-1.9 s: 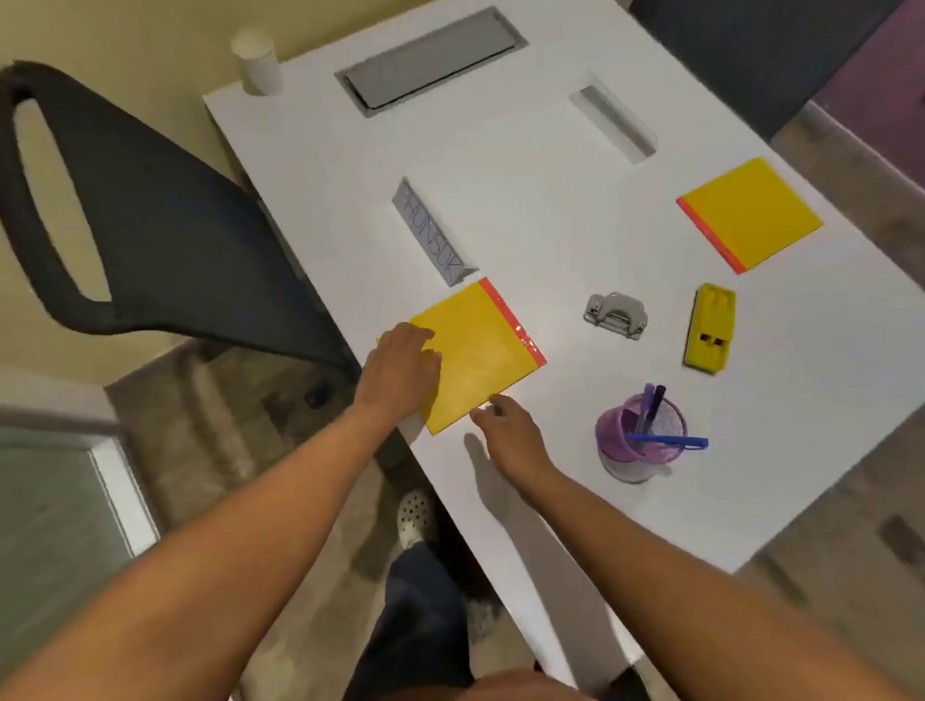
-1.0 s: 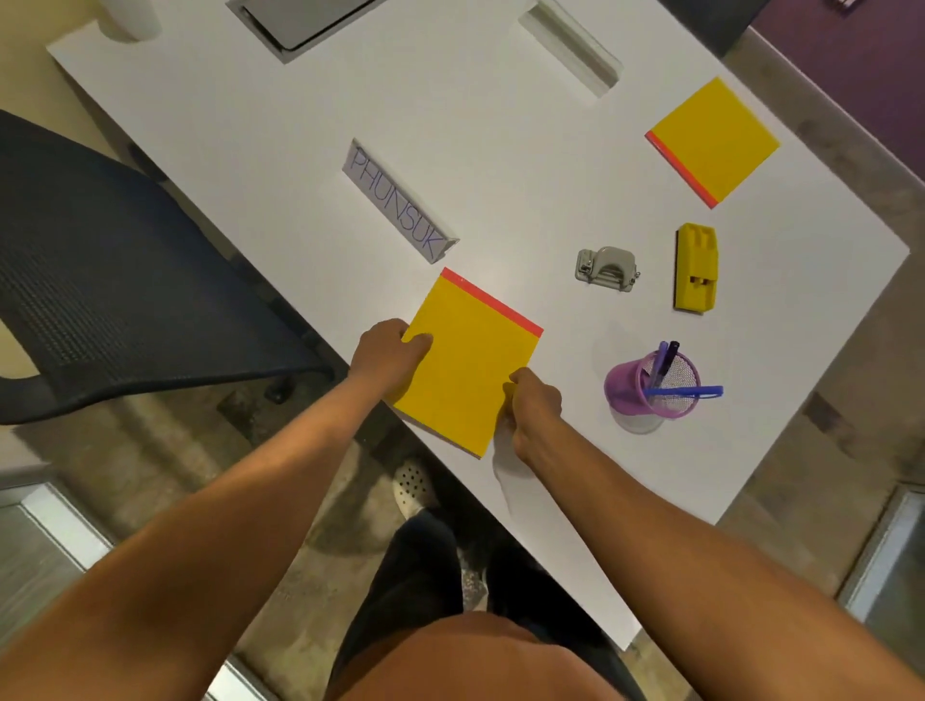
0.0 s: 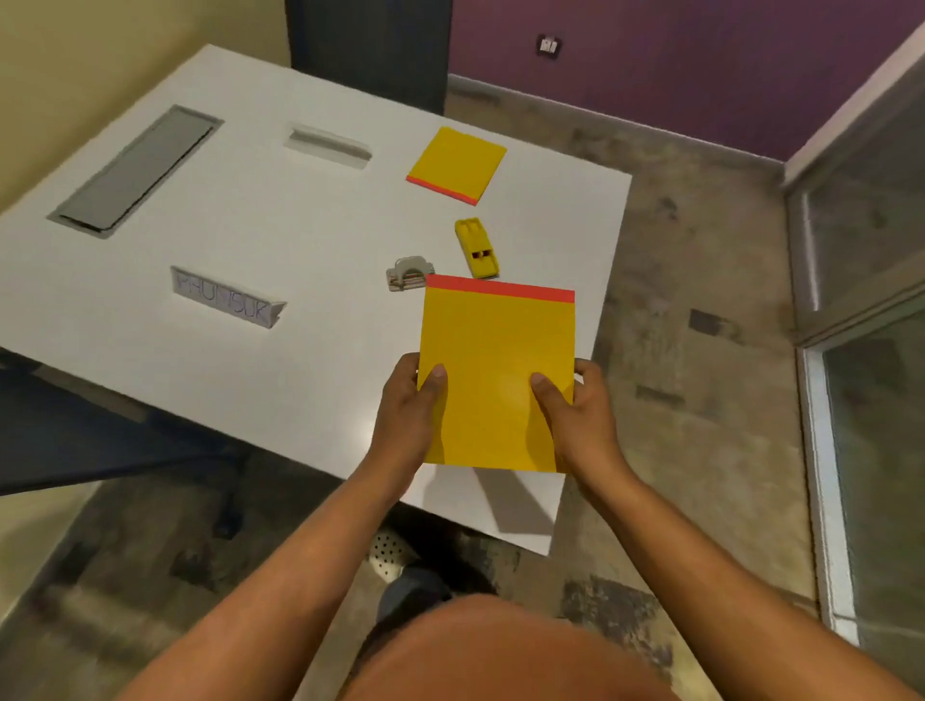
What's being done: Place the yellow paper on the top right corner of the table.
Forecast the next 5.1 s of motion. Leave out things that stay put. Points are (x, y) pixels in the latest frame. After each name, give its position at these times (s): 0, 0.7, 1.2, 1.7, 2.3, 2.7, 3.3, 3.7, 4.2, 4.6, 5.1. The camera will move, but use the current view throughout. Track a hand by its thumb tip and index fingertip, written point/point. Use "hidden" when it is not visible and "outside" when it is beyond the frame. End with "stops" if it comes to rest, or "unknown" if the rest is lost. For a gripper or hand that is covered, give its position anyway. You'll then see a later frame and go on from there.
yellow paper pad with red binding: (497, 373) outside (907, 393) (910, 228) (905, 100) (802, 47) outside outside outside outside outside
left hand: (435, 364)/(445, 358) (887, 501)/(878, 483) (869, 366)/(862, 364) (877, 209)/(875, 203) (873, 92)/(879, 94) (764, 21)/(761, 44) outside outside outside outside outside
right hand: (540, 375)/(556, 365) outside outside outside outside (836, 27)/(832, 32) outside outside outside outside outside

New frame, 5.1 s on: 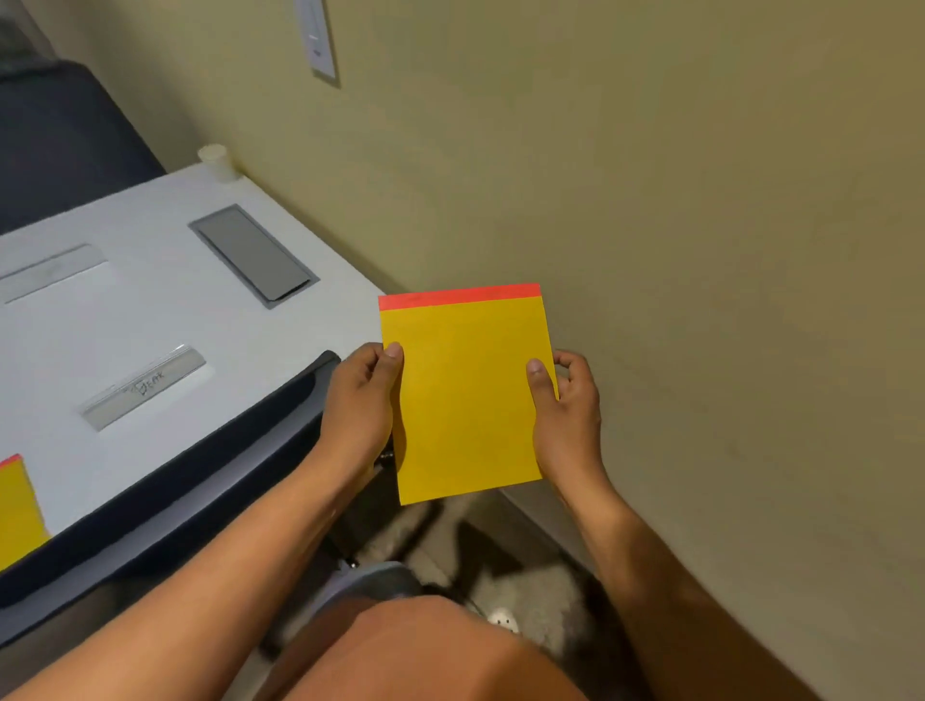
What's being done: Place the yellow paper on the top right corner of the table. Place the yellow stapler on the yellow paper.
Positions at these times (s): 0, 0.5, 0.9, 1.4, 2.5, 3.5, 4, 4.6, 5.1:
yellow paper pad with red binding: (470, 392) (374, 288) (345, 298) (326, 297) (318, 281) (309, 262) stops
left hand: (393, 339)/(413, 366) (286, 222)/(311, 244) (274, 265)/(273, 261) (299, 293)/(258, 268) (305, 278)/(284, 269) (294, 264)/(268, 245) (218, 264)/(164, 236) outside unknown
right hand: (533, 361)/(537, 360) (411, 226)/(422, 220) (344, 234)/(359, 224) (313, 268)/(330, 246) (315, 275)/(316, 253) (308, 265)/(294, 237) (252, 259)/(224, 220) outside unknown

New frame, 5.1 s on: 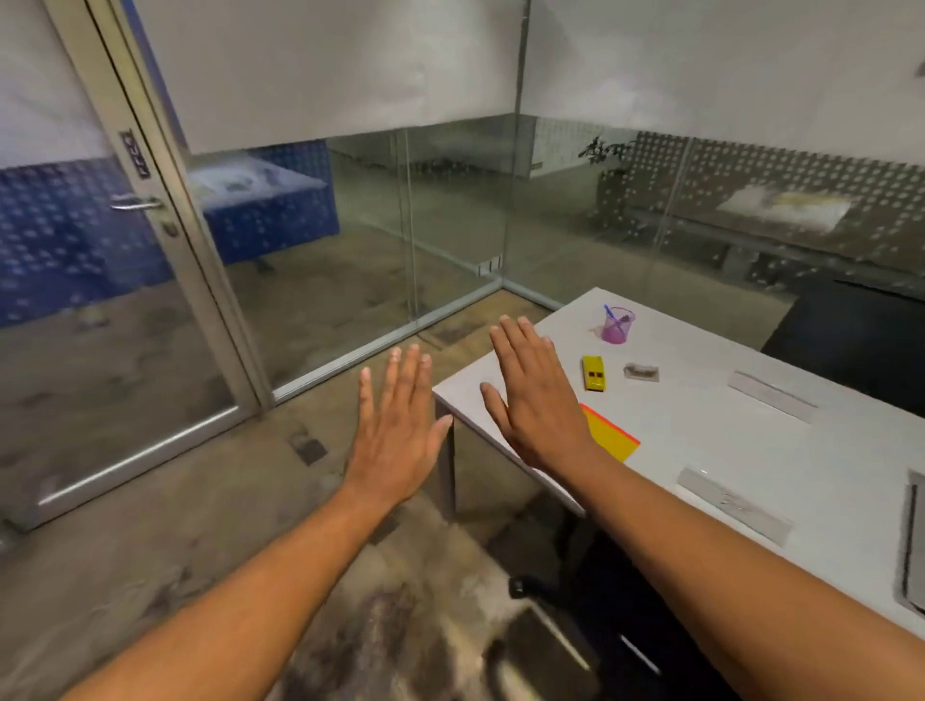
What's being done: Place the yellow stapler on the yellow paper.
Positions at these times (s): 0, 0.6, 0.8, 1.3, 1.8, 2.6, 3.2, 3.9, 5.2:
yellow paper pad with red binding: (607, 439) (607, 439) (607, 439) (607, 439) (607, 439) (607, 439) (579, 439) (574, 432) (545, 468)
left hand: (447, 416)/(420, 357) (421, 355)/(408, 307) (449, 320)/(441, 280) (515, 309)/(517, 281) (535, 333)/(548, 317) (566, 393)/(567, 385) (567, 413)/(566, 415) (577, 399)/(578, 404) (576, 417)/(596, 433)
right hand: (488, 381)/(498, 328) (443, 334)/(462, 296) (474, 306)/(494, 277) (527, 307)/(551, 286) (547, 341)/(577, 336) (590, 411)/(613, 436) (598, 438)/(615, 455) (604, 434)/(604, 454) (539, 464)/(542, 476)

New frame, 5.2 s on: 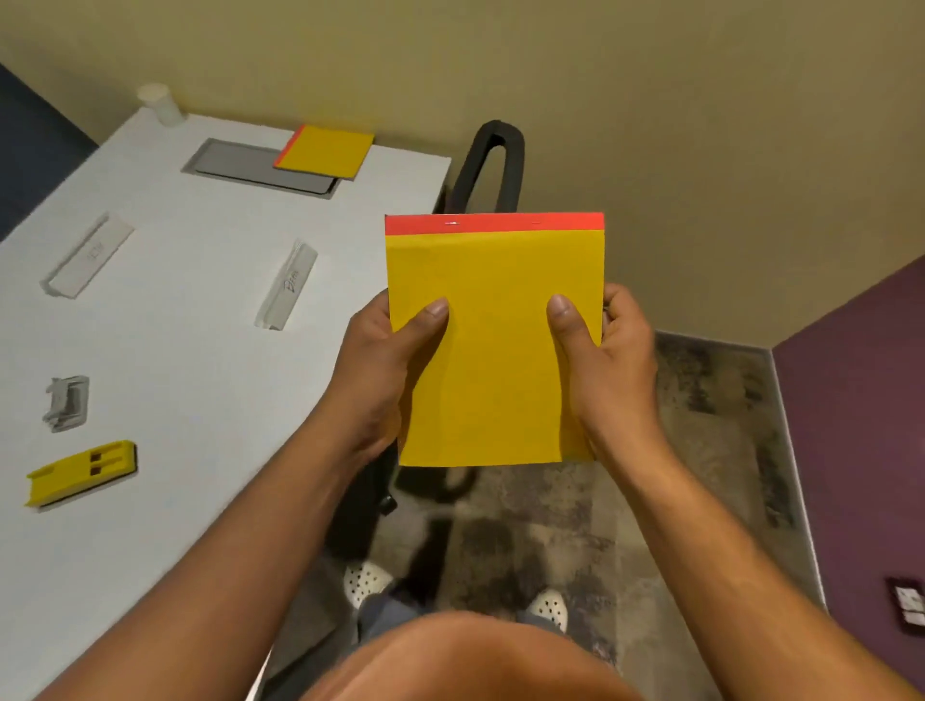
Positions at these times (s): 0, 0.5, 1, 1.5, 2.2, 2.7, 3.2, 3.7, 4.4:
yellow paper pad with red binding: (496, 340) (774, 347) (727, 212) (643, 107) (509, 48) (402, 95) (375, 150) (324, 156) (320, 159)
left hand: (434, 303)/(438, 281) (782, 298)/(780, 281) (717, 162)/(716, 153) (623, 58)/(621, 53) outside (387, 59)/(368, 75) (380, 150)/(358, 155) (332, 162)/(321, 161) (330, 174)/(326, 175)
right hand: (562, 297)/(564, 297) outside/(921, 329) (831, 147)/(821, 176) (699, 30)/(694, 36) outside (456, 54)/(446, 53) (415, 122)/(406, 119) (353, 139)/(346, 122) (342, 160)/(328, 148)

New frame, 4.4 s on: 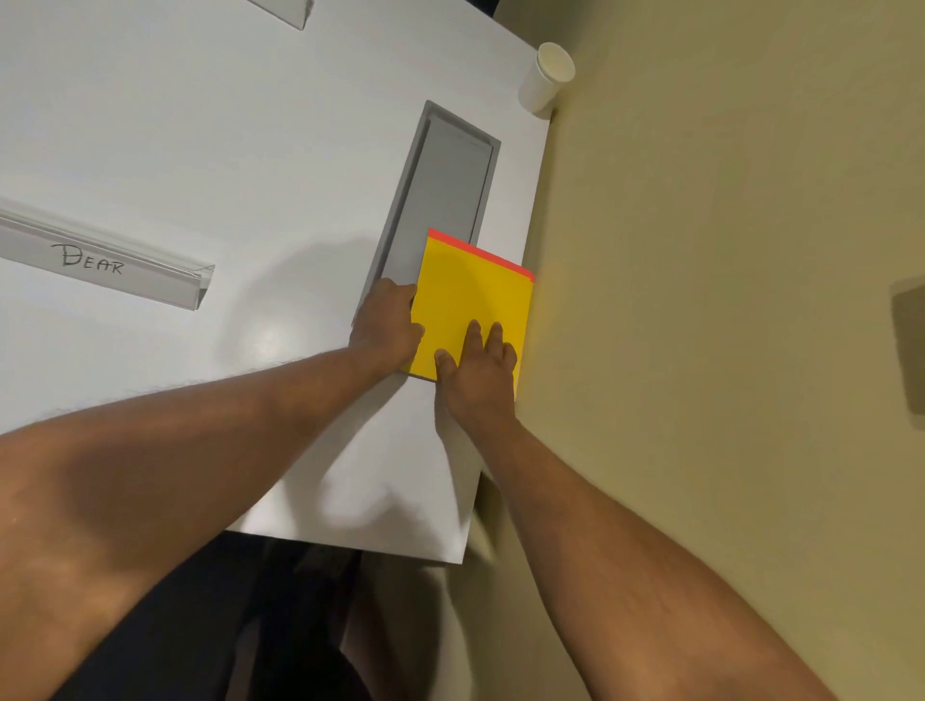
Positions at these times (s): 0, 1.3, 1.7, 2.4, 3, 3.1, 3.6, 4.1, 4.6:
left hand: (420, 329)/(417, 321) (401, 330)/(408, 328) (397, 342)/(406, 335) (394, 365)/(394, 285) unknown
right hand: (445, 349)/(479, 324) (446, 384)/(447, 365) (448, 382)/(445, 364) (424, 405)/(467, 346) (10, 537)/(131, 331) unknown

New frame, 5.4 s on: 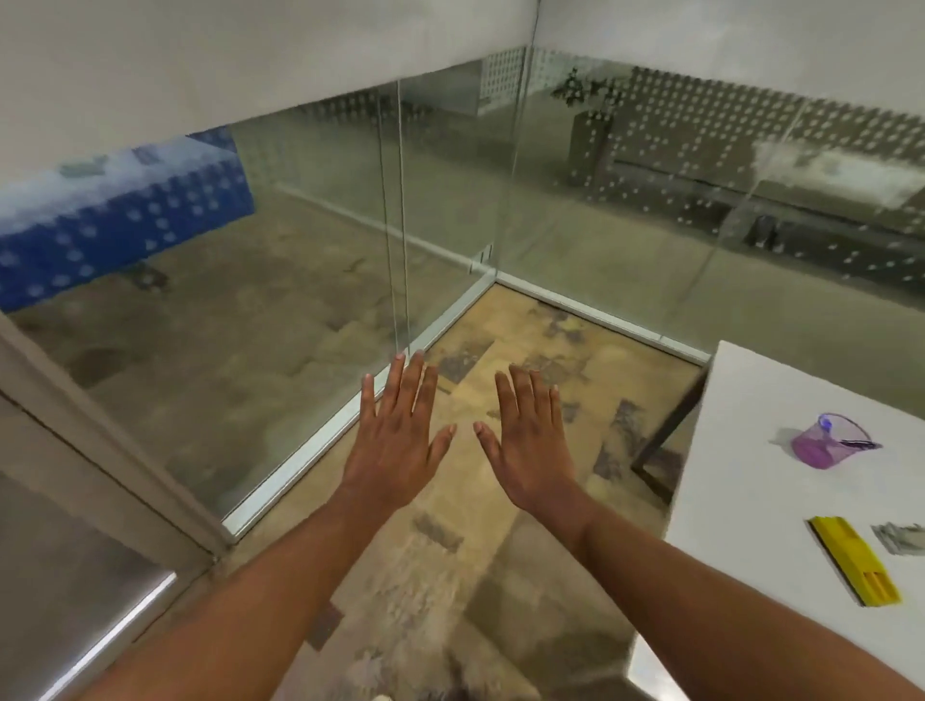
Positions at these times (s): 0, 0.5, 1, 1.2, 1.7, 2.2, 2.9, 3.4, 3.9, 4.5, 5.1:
yellow stapler: (854, 559) (854, 559) (854, 559) (854, 559) (854, 559) (854, 559) (849, 556) (857, 542) (864, 549) (724, 577) (506, 638)
left hand: (449, 422)/(426, 364) (533, 329)/(528, 283) (623, 301)/(631, 268) (657, 316)/(671, 291) (725, 357)/(759, 350) (775, 449)/(828, 456) (800, 516)/(849, 524) (834, 511)/(864, 524) (836, 507)/(883, 535) (733, 535)/(768, 577) (542, 586)/(538, 651)
right hand: (479, 420)/(503, 376) (554, 330)/(584, 306) (637, 308)/(674, 297) (670, 326)/(709, 321) (738, 374)/(787, 393) (820, 474)/(860, 508) (883, 568)/(900, 603) (916, 572)/(917, 593) (896, 553)/outside (733, 587)/(726, 628) (483, 645)/(452, 680)

